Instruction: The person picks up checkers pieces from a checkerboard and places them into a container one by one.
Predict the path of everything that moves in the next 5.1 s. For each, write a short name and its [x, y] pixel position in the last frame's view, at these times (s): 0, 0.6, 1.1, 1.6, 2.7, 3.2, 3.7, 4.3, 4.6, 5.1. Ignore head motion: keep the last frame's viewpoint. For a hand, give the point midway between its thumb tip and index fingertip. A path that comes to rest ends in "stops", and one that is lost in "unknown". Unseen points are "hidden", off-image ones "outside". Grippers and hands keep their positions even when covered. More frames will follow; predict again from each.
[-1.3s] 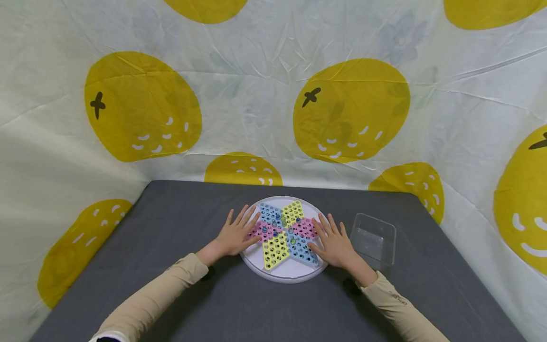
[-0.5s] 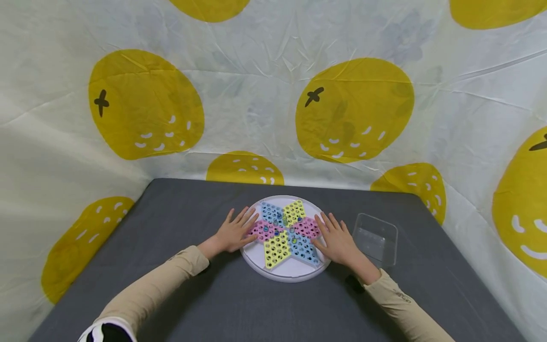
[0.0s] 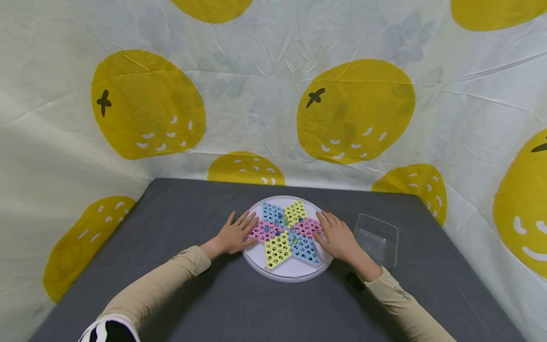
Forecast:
blue glass marble: [301, 219] [301, 219] [301, 219] [301, 219] [300, 220] [301, 220] [301, 221] [305, 220] [310, 220] [322, 224]
right hand: [321, 224] [319, 219] [317, 217] [313, 219] [306, 221] [305, 222] [305, 220] [310, 221] [315, 222] [328, 224]

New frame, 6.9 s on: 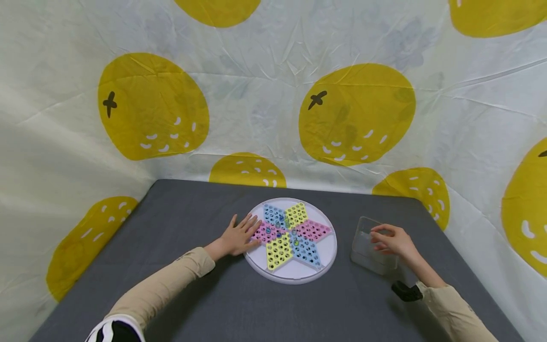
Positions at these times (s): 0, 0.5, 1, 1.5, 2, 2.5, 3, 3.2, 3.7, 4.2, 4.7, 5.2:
blue glass marble: [372, 233] [359, 238] stops
right hand: [377, 234] [380, 235] [378, 233] [368, 232] [357, 232] [341, 229] [327, 231] [322, 231] [309, 231] [300, 232] [302, 236] [302, 243]

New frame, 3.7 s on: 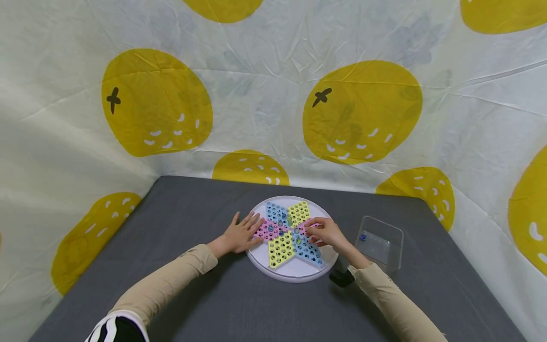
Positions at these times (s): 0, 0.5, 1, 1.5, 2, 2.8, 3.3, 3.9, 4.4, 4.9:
yellow glass marble: [299, 241] [299, 241] [299, 241] [299, 241] [299, 241] [299, 241] [299, 241] [307, 240] [318, 240] [334, 239]
right hand: [311, 230] [303, 230] [304, 235] [304, 241] [303, 243] [303, 243] [304, 242] [312, 242] [323, 241] [339, 241]

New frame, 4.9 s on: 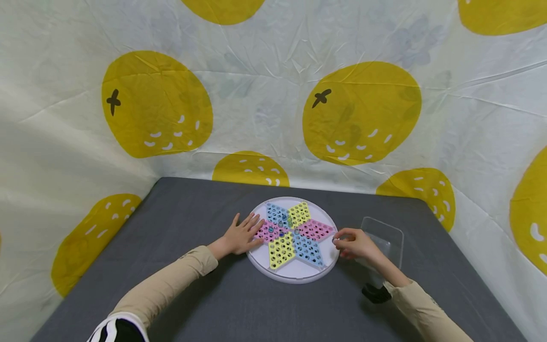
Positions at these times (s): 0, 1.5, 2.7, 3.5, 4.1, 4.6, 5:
yellow glass marble: [334, 240] [374, 241] [371, 264] stops
right hand: [339, 242] [381, 243] [387, 243] [376, 240] [358, 236] [343, 234] [329, 231]

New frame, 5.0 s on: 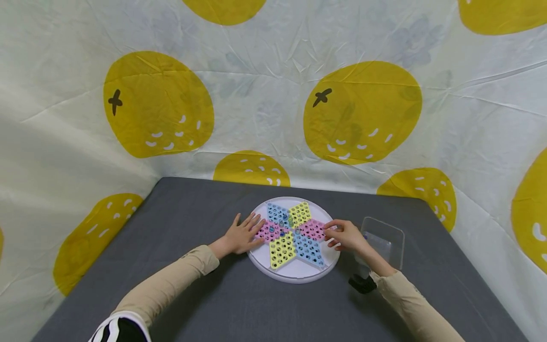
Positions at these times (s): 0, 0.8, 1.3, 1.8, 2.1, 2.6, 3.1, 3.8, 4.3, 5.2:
clear glass marble: [297, 231] [297, 231] [297, 231] [297, 231] [297, 231] [297, 231] [298, 230] [303, 231] [314, 235] [338, 236]
right hand: [329, 231] [309, 229] [304, 230] [302, 232] [301, 233] [301, 233] [302, 233] [308, 234] [320, 237] [344, 237]

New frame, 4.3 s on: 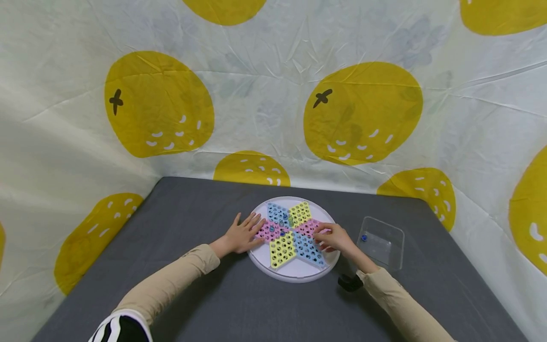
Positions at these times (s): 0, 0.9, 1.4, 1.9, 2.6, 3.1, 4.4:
clear glass marble: [315, 235] [338, 236] [352, 237] [369, 237] [383, 233] hidden hidden
right hand: [320, 236] [344, 237] [358, 237] [375, 238] [388, 235] [392, 236] [358, 233]

